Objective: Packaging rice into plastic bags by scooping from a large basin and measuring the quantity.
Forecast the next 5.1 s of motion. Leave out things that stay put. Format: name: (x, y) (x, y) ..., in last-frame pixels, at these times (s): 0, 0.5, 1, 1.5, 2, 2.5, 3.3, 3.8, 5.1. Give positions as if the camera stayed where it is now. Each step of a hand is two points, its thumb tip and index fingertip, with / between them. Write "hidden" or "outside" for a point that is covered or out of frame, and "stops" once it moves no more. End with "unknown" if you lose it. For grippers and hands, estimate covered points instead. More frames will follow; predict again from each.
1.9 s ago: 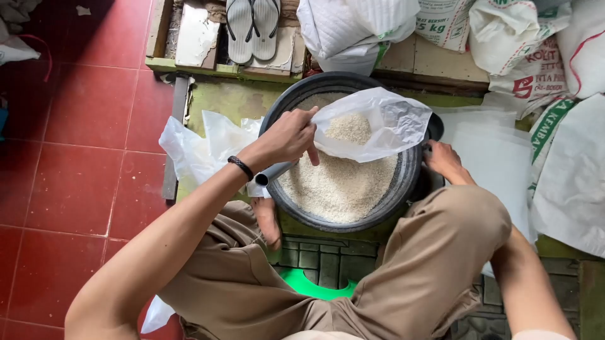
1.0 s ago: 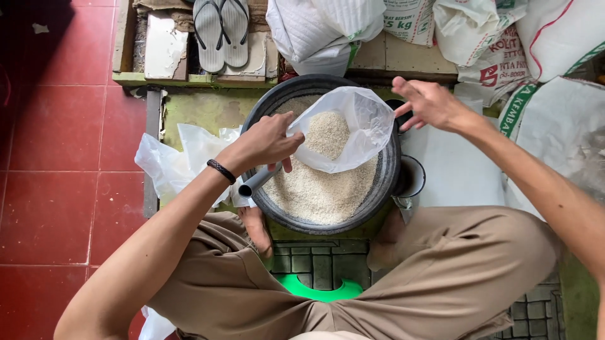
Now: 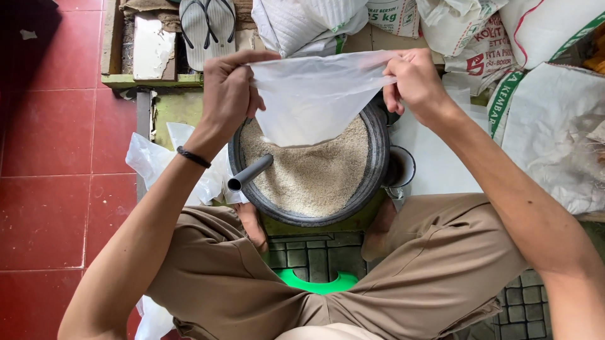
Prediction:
translucent plastic bag of rice: (317, 99) (312, 115) (302, 115) (318, 105) (322, 104) (313, 100) (321, 95) (315, 91) (317, 96)
left hand: (248, 77)/(279, 62) (257, 92)/(280, 81) (232, 91)/(248, 87) (245, 73)/(258, 67) (278, 129)/(268, 124) (282, 116)/(277, 115) (276, 83)/(275, 91) (260, 62)/(260, 68) (279, 110)/(277, 112)
right hand: (387, 70)/(387, 82) (378, 98)/(366, 106) (351, 129)/(360, 123) (360, 109)/(362, 113) (365, 111)/(364, 113) (355, 108)/(359, 111) (364, 104)/(359, 105) (371, 76)/(386, 46) (361, 102)/(364, 107)

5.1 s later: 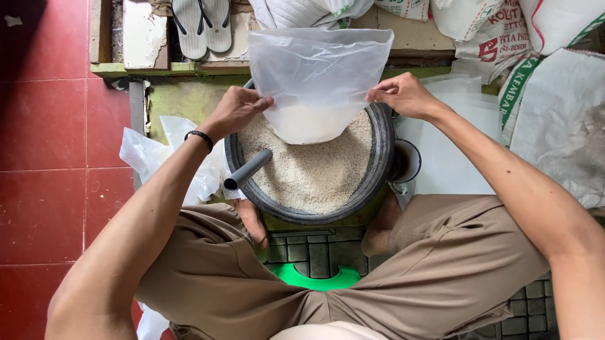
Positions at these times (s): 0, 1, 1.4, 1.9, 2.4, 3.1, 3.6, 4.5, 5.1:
translucent plastic bag of rice: (318, 87) (321, 83) (317, 86) (313, 96) (320, 112) (314, 120) (315, 120) (316, 122) (319, 124)
left hand: (276, 102)/(274, 104) (271, 94)/(270, 98) (263, 88)/(267, 99) (258, 87)/(259, 100) (270, 85)/(261, 84) (285, 131)/(294, 110) (295, 130)/(286, 125) (309, 131)/(311, 116) (312, 119)/(309, 123)
right hand: (365, 93)/(368, 98) (361, 92)/(360, 96) (366, 87)/(363, 102) (364, 92)/(366, 106) (367, 85)/(372, 83) (349, 121)/(326, 107) (343, 120)/(323, 114) (334, 126)/(335, 124) (337, 114)/(332, 120)

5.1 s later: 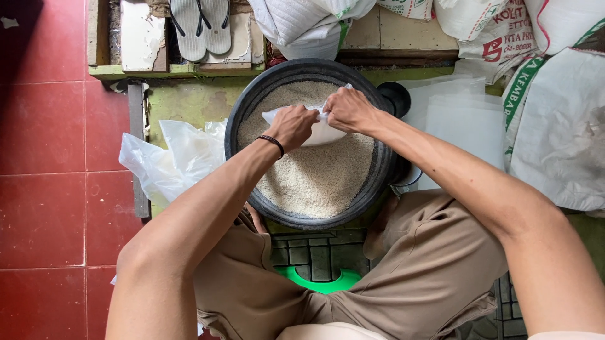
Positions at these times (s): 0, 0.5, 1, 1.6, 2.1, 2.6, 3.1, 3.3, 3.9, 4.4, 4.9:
translucent plastic bag of rice: (320, 126) (326, 120) (347, 106) (339, 104) (329, 96) (325, 101) (317, 107) (319, 107) (307, 92) (308, 92) (325, 98)
left hand: (312, 121)/(308, 124) (303, 115)/(314, 110) (320, 87)/(335, 85) (319, 83)/(309, 88) (305, 72)/(297, 80) (327, 75)/(322, 81) (322, 57)/(312, 70) (317, 52)/(308, 67) (295, 35)/(292, 57) (298, 45)/(294, 68) (342, 88)/(335, 103)
right hand: (338, 116)/(333, 121) (356, 94)/(345, 105) (391, 46)/(375, 53) (369, 65)/(372, 85) (355, 82)/(375, 102) (363, 68)/(311, 68) (351, 81)/(303, 78) (353, 86)/(304, 80) (336, 103)/(305, 120) (337, 92)/(287, 106) (358, 56)/(314, 63)

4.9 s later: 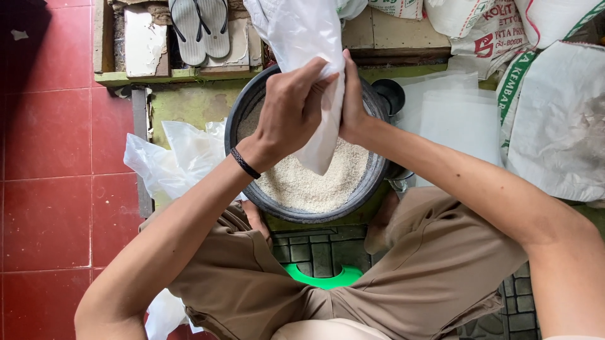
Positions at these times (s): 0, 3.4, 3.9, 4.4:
right hand: (347, 51)/(307, 59) (402, 108)/(415, 116) (394, 116)/(393, 111) (389, 121)/(386, 111)

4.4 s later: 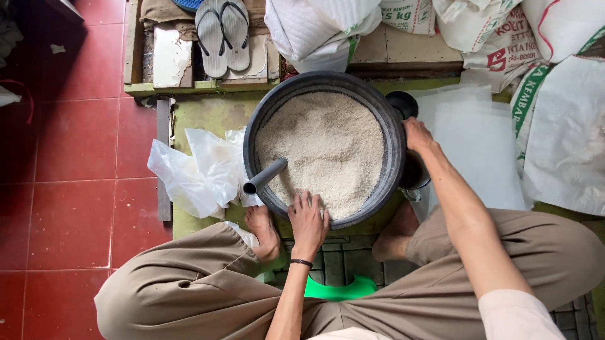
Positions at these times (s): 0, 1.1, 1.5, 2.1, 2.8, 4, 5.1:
dark metal measuring cup: (402, 107) (322, 106) (315, 97) (319, 114) (326, 139) (320, 132) (305, 121)
left hand: (325, 212)/(316, 199) (315, 200)/(311, 194) (332, 205)/(333, 202) (342, 211)/(340, 214) (312, 199)/(309, 196) (314, 199)/(309, 192) (312, 198)/(304, 188)
right hand: (402, 134)/(399, 124) (325, 116)/(337, 107) (314, 112)/(326, 106) (314, 117)/(330, 123) (321, 137)/(338, 142) (317, 138)/(330, 142) (312, 144)/(316, 143)

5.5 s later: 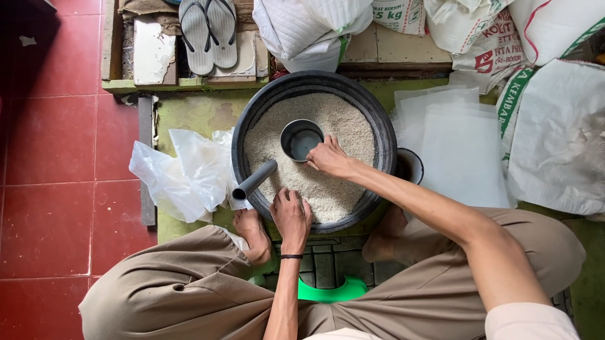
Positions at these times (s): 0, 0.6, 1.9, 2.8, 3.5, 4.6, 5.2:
dark metal measuring cup: (302, 141) (294, 127) (297, 138) stops
green and white marbled mug: (408, 166) (408, 166) (408, 166) (415, 176) (358, 140) (352, 135) (349, 128)
left hand: (304, 202)/(296, 195) (304, 200)/(296, 189) (312, 203)/(297, 187) (311, 203)/(302, 194) (320, 199)/(298, 182) (311, 189)/(292, 177) (292, 186)/(287, 179)
right hand: (309, 163)/(314, 164) (305, 149)/(308, 145) (414, 154)/(427, 148) (427, 170)/(433, 173) (370, 145)/(373, 144) (355, 160)/(367, 144) (359, 156)/(367, 144)

